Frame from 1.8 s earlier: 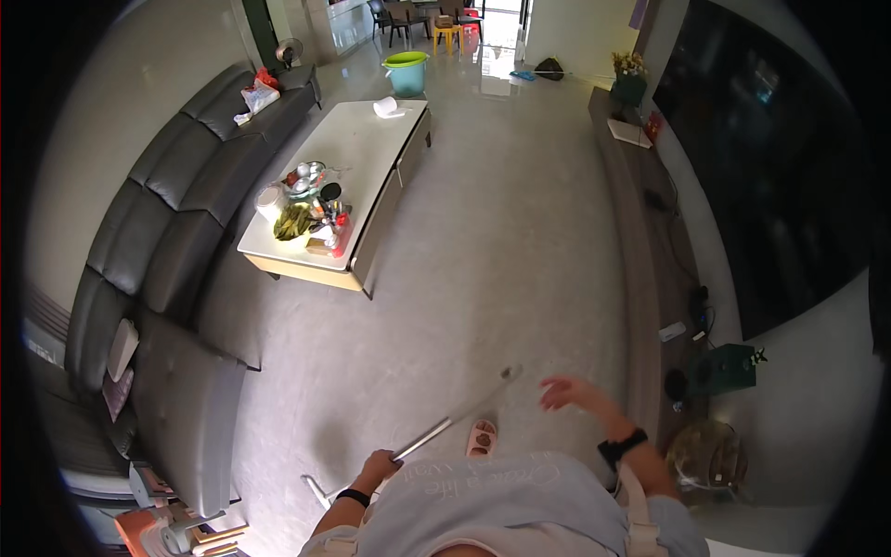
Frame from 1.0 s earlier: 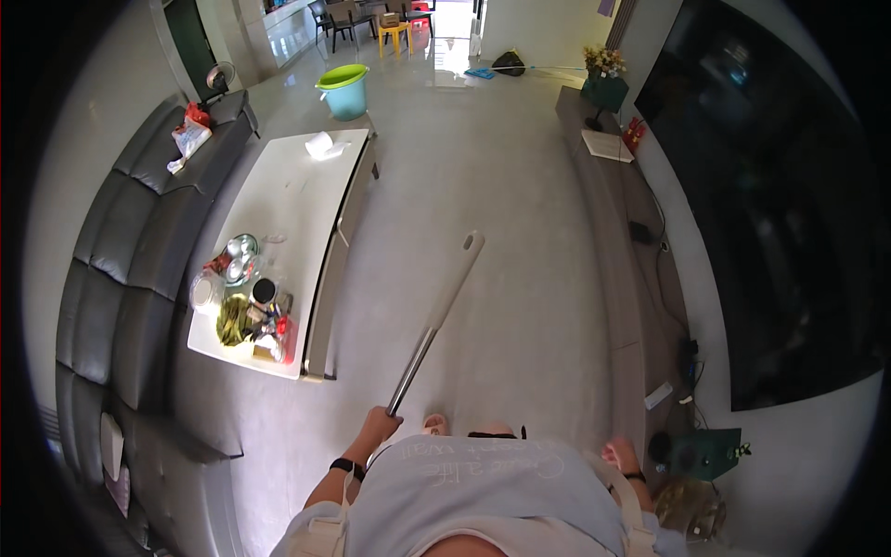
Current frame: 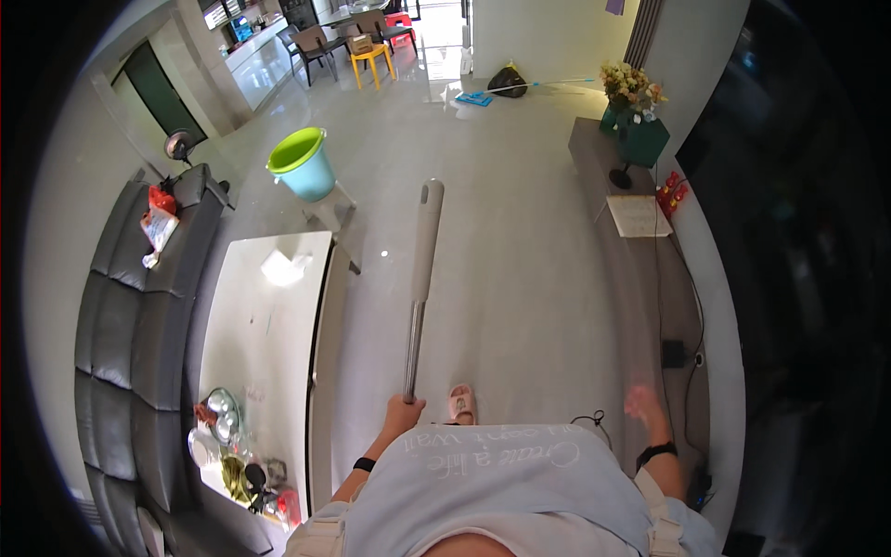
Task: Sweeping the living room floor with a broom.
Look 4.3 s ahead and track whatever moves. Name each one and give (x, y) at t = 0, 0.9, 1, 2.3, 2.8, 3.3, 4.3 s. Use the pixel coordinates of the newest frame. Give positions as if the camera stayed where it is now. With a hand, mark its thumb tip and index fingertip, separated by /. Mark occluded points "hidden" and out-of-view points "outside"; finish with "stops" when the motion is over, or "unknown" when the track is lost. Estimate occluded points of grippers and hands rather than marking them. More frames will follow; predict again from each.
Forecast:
broom with steel handle and grey bristles: (412, 376) (462, 191) (464, 183) (535, 56) (549, 45) (584, 39) (606, 56)
left hand: (421, 401)/(415, 411) (467, 194)/(460, 202) (470, 188)/(464, 195) (527, 82)/(526, 84) (546, 75)/(545, 76) (595, 61)/(590, 61) (612, 55)/(606, 55)
right hand: (634, 396)/(630, 393) (629, 190)/(628, 188) (624, 184)/(623, 182) (610, 26)/(599, 29) (603, 2)/(603, 5) outside unknown

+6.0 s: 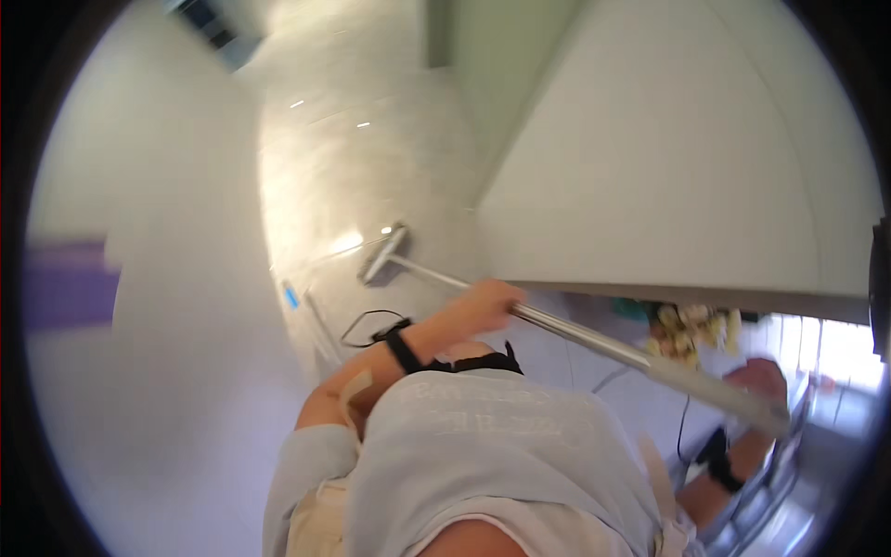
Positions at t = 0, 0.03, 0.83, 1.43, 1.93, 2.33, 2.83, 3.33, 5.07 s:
broom with steel handle and grey bristles: (522, 311) (514, 304) (433, 284) (468, 318) (433, 134) (421, 84) (432, 210) (389, 115) (326, 380)
left hand: (508, 313)/(510, 306) (501, 308)/(504, 300) (428, 288)/(430, 281) (461, 323)/(461, 312) (438, 178)/(440, 173) (427, 115)/(429, 113) (446, 262)/(455, 255) (395, 149)/(404, 148) (321, 376)/(351, 392)
right hand: (758, 372)/(761, 346) (758, 370)/(761, 346) (650, 422)/(651, 421) (705, 449)/(704, 382) (593, 201)/(595, 224) (467, 104)/(462, 107) (699, 454)/(623, 466) (341, 190)/(345, 194) unknown

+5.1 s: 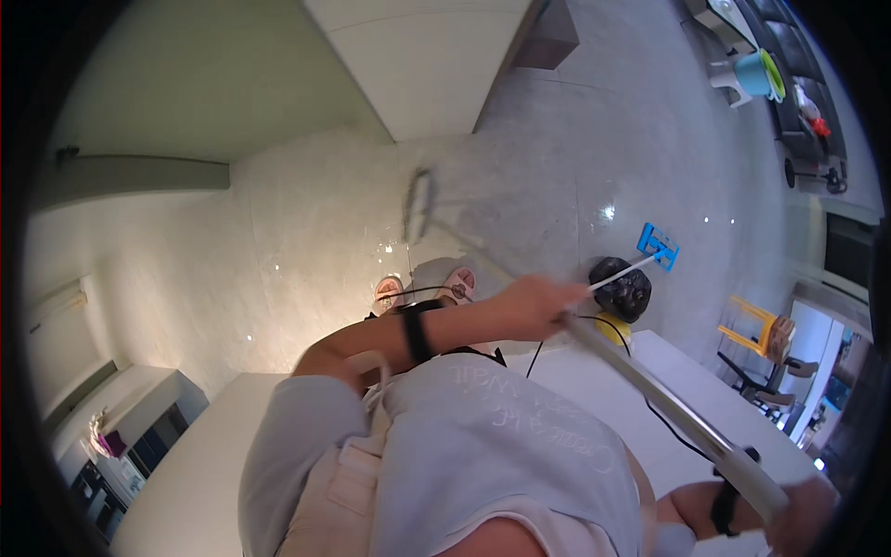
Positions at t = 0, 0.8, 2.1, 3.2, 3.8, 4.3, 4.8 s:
broom with steel handle and grey bristles: (568, 320) (695, 228) (668, 303) (757, 156) (775, 215) (785, 160) (797, 177)
left hand: (562, 324)/(588, 295) (666, 236)/(680, 227) (612, 336)/(617, 330) (729, 165)/(731, 163) (748, 234)/(747, 230) (760, 169)/(763, 173) (767, 183)/(767, 182)

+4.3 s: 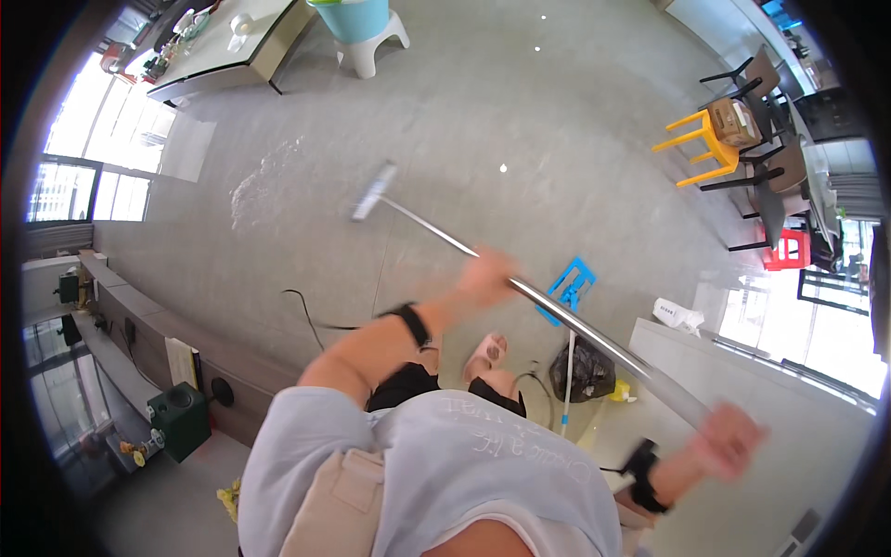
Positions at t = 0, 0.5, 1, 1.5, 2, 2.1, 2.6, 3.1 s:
broom with steel handle and grey bristles: (512, 281) (549, 173) (647, 156) (510, 34) (559, 4) outside outside outside
left hand: (512, 287)/(521, 281) (535, 195)/(534, 194) (633, 184)/(634, 178) (515, 80)/(517, 75) (567, 36)/(568, 32) (605, 31)/(599, 26) (541, 19)/(531, 20) outside
right hand: (741, 447)/(723, 449) (716, 268)/(709, 267) (845, 277)/(840, 270) (682, 18)/(674, 24) unknown

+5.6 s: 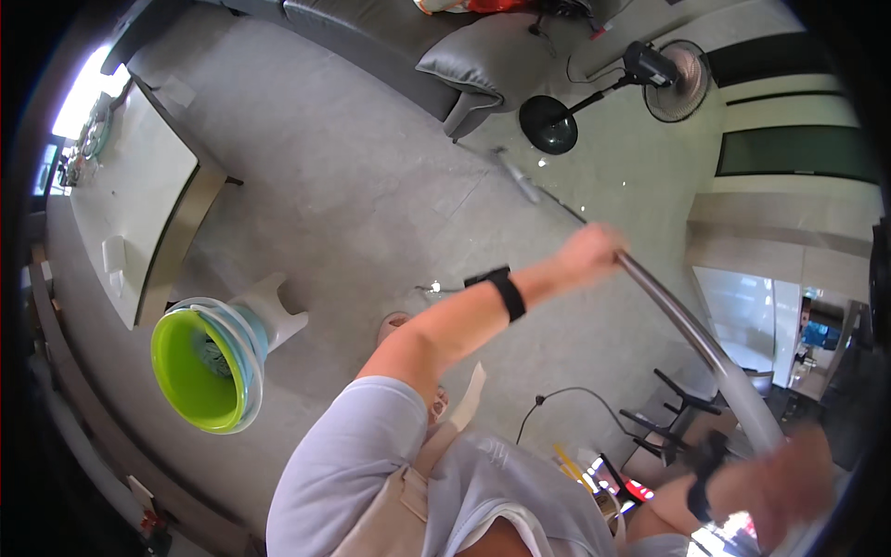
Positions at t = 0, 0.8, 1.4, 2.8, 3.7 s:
broom with steel handle and grey bristles: (620, 256) (660, 215) (730, 219) (702, 120) (705, 113)
left hand: (618, 262)/(612, 254) (637, 224)/(630, 216) (699, 232)/(690, 225) (666, 156)/(659, 148) (678, 142)/(679, 136)
right hand: (757, 512)/(755, 507) (768, 353)/(773, 351) (852, 325)/(848, 324) (812, 172)/(814, 166) (830, 185)/(829, 179)

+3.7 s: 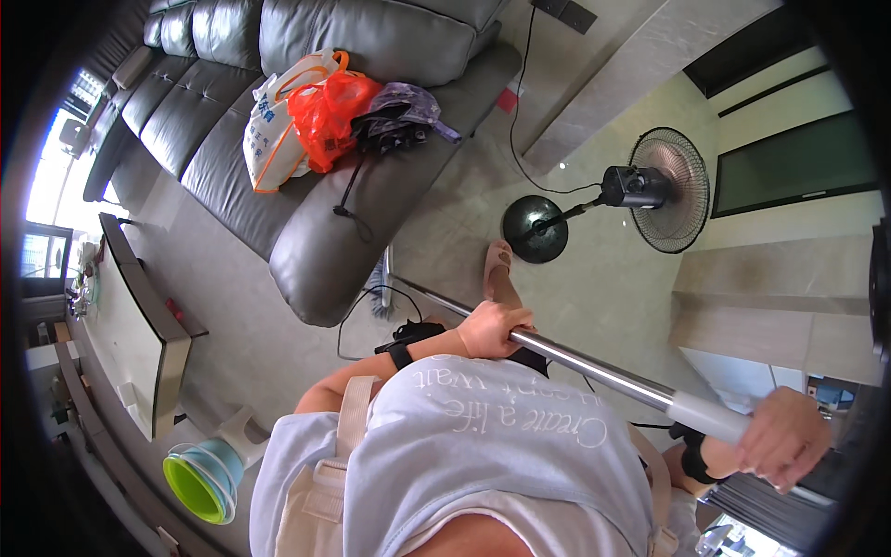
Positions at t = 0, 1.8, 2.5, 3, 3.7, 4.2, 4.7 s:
broom with steel handle and grey bristles: (519, 336) (616, 213) (586, 192) (633, 244) (597, 385) (531, 337) (475, 279)
left hand: (523, 339)/(522, 330) (638, 218)/(617, 220) (611, 194)/(594, 196) (656, 243)/(634, 241) (591, 389)/(591, 384) (531, 341)/(531, 339) (452, 267)/(454, 262)
right hand: (768, 488)/(771, 481) (823, 368)/(822, 355) (731, 301)/(745, 311) (840, 387)/(838, 378) (799, 483)/(800, 474) (607, 457)/(604, 465) (511, 383)/(510, 386)

